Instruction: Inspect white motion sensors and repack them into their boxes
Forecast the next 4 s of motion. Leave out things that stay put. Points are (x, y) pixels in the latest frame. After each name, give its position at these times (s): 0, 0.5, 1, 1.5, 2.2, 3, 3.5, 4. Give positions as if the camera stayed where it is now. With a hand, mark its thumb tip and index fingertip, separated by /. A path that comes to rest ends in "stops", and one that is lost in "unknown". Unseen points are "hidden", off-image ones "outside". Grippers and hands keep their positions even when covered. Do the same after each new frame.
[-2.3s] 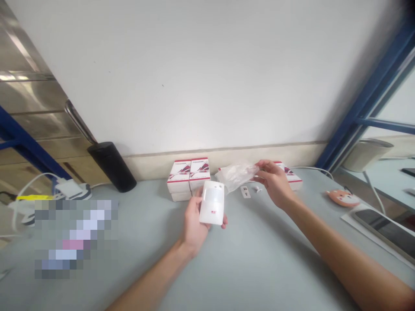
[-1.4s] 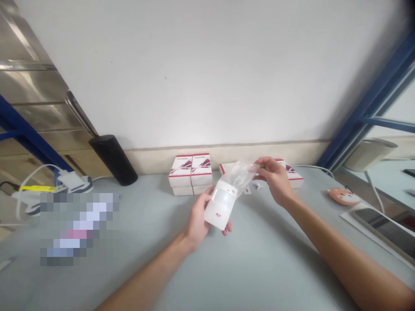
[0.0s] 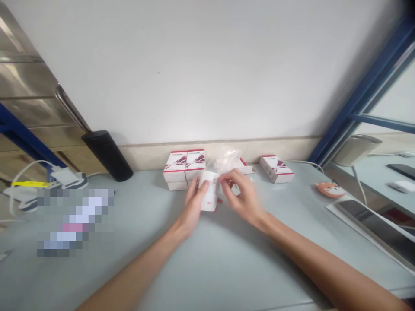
white motion sensor: (209, 191) (219, 188) (220, 188) (221, 188) (220, 188) (216, 181) (209, 178) (204, 176)
clear plastic bag: (226, 164) (227, 166) (223, 180) (222, 182) (220, 184) (216, 176) (212, 177) (209, 175)
left hand: (212, 181)/(211, 178) (218, 194)/(218, 178) (219, 200)/(220, 188) (222, 197)/(218, 181) (222, 198)/(217, 181) (222, 194)/(215, 181) (206, 177)/(207, 167) (199, 173)/(202, 165)
right hand: (223, 184)/(219, 183) (225, 186)/(221, 183) (227, 192)/(225, 184) (226, 200)/(221, 196) (227, 192)/(222, 190) (221, 199)/(216, 188) (235, 166)/(233, 164) (223, 176)/(224, 183)

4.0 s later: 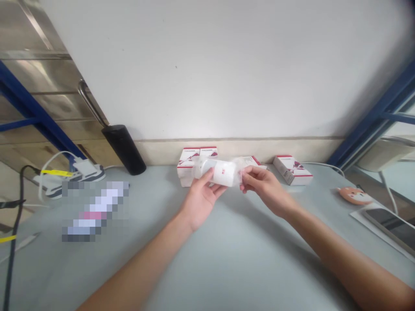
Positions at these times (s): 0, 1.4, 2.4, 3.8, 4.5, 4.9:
white motion sensor: (219, 172) (231, 183) (230, 176) (257, 144) (283, 142) (256, 145)
clear plastic bag: (224, 171) (233, 183) (231, 176) (255, 141) (285, 138) (255, 140)
red and white sensor box: (248, 163) (248, 163) (248, 163) (248, 163) (255, 156) (238, 177)
left hand: (215, 169)/(216, 161) (232, 198)/(220, 182) (218, 173)/(231, 180) (232, 137)/(233, 141) (253, 166)/(253, 149) (236, 186)/(240, 161)
right hand: (239, 173)/(239, 181) (248, 178)/(251, 176) (244, 173)/(247, 178) (267, 158)/(261, 139) (283, 151)/(290, 138) (258, 163)/(261, 144)

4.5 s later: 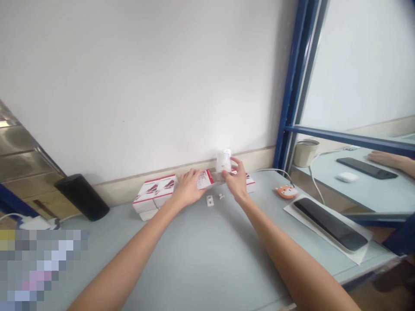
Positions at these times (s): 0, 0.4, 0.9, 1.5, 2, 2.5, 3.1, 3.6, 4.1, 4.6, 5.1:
white motion sensor: (224, 163) (191, 174) (173, 188) (179, 190) (177, 194) (172, 200) hidden hidden hidden hidden (174, 206)
clear plastic bag: (224, 160) (190, 170) (173, 184) (181, 186) (179, 189) (173, 197) hidden hidden hidden hidden (174, 205)
red and white sensor box: (205, 180) (185, 203) (170, 213) (168, 212) (170, 211) (167, 215) (172, 219) (168, 225) (174, 226) (175, 214) (177, 210)
left hand: (206, 188)/(205, 173) (187, 211)/(186, 189) (177, 216)/(167, 200) (178, 215)/(166, 200) (178, 215)/(167, 197) (180, 218)/(163, 202) (178, 216)/(172, 212) (161, 211)/(170, 211) (173, 222)/(171, 218) (175, 219)/(167, 215) (177, 218)/(166, 214)
right hand: (223, 171)/(230, 158) (194, 189)/(198, 172) (180, 208)/(181, 194) (180, 212)/(175, 207) (185, 208)/(176, 201) (189, 212)/(173, 201) (187, 217)/(171, 212) (184, 219)/(172, 213) (193, 215)/(180, 216) (206, 190)/(197, 186) (208, 197)/(207, 195)

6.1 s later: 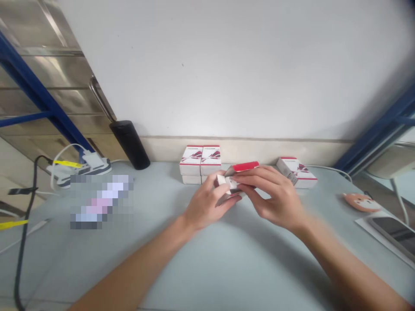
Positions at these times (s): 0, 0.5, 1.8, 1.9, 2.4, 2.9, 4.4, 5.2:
red and white sensor box: (233, 184) (232, 184) (234, 184) (236, 185) (239, 189) (238, 195) (241, 197) (238, 198)
white mounting bracket plate: (232, 184) (232, 184) (233, 183) (236, 185) (242, 190) (238, 187) hidden hidden
left hand: (237, 198)/(231, 191) (238, 199)/(232, 195) (236, 194)/(233, 191) (239, 198)/(236, 195) (242, 202)/(239, 200) (240, 197)/(231, 173) (241, 199)/(239, 179) (234, 193)/(235, 175)
right hand: (244, 185)/(235, 183) (245, 185)/(237, 187) (255, 181)/(252, 184) (254, 180)/(251, 184) (252, 182)/(251, 170) (248, 180)/(244, 171) (246, 183)/(237, 169) (246, 183)/(240, 182)

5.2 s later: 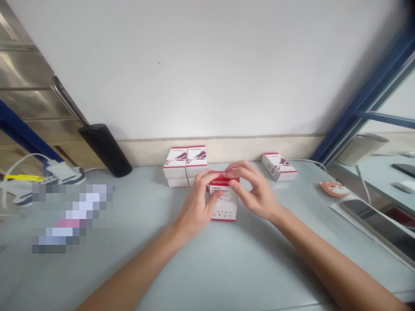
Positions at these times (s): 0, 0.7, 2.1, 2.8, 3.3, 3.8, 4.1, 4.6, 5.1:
red and white sensor box: (224, 199) (218, 163) (173, 153) stops
red and white sensor box: (279, 167) (279, 167) (272, 163) (250, 158) (222, 187) (227, 189) (227, 191) (237, 202) (232, 199)
left hand: (220, 193)/(220, 175) (217, 184)/(199, 159) (177, 165)/(166, 150) (220, 187)/(210, 165) (225, 194)/(213, 167) (226, 204)/(218, 165) (226, 205)/(221, 167) (223, 211)/(240, 196) (226, 206)/(236, 201)
right hand: (230, 183)/(225, 182) (229, 180)/(231, 169) (268, 167)/(278, 161) (262, 155)/(244, 159) (238, 174)/(224, 167) (233, 192)/(235, 182) (233, 193)/(230, 183) (246, 166)/(252, 189) (241, 182)/(237, 173)

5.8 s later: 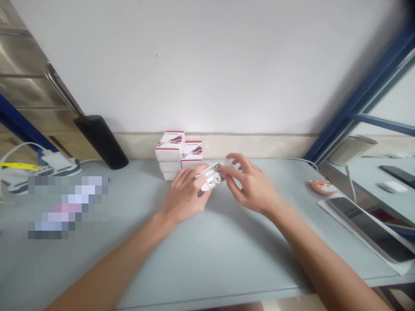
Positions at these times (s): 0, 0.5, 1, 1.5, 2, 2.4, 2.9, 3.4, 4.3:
red and white sensor box: (211, 179) (218, 184) (221, 181) (218, 183) (215, 178) (216, 176) (216, 176) (218, 175) (220, 179)
white mounting bracket: (216, 180) (222, 186) (221, 184) (221, 185) (240, 174) (240, 175) (240, 175) (240, 175) hidden
left hand: (210, 184)/(215, 173) (210, 187)/(222, 180) (209, 187)/(219, 183) (210, 188)/(220, 183) (208, 185)/(215, 177) (209, 186)/(216, 177) (210, 186)/(218, 177) (210, 186)/(215, 176) (210, 188)/(218, 175)
right hand: (229, 179)/(219, 172) (233, 179)/(228, 180) (238, 170)/(234, 171) (225, 188)/(223, 181) (244, 170)/(242, 172) (233, 175)/(229, 172) (225, 187)/(222, 181) (245, 164)/(240, 163) (235, 177)/(226, 177)

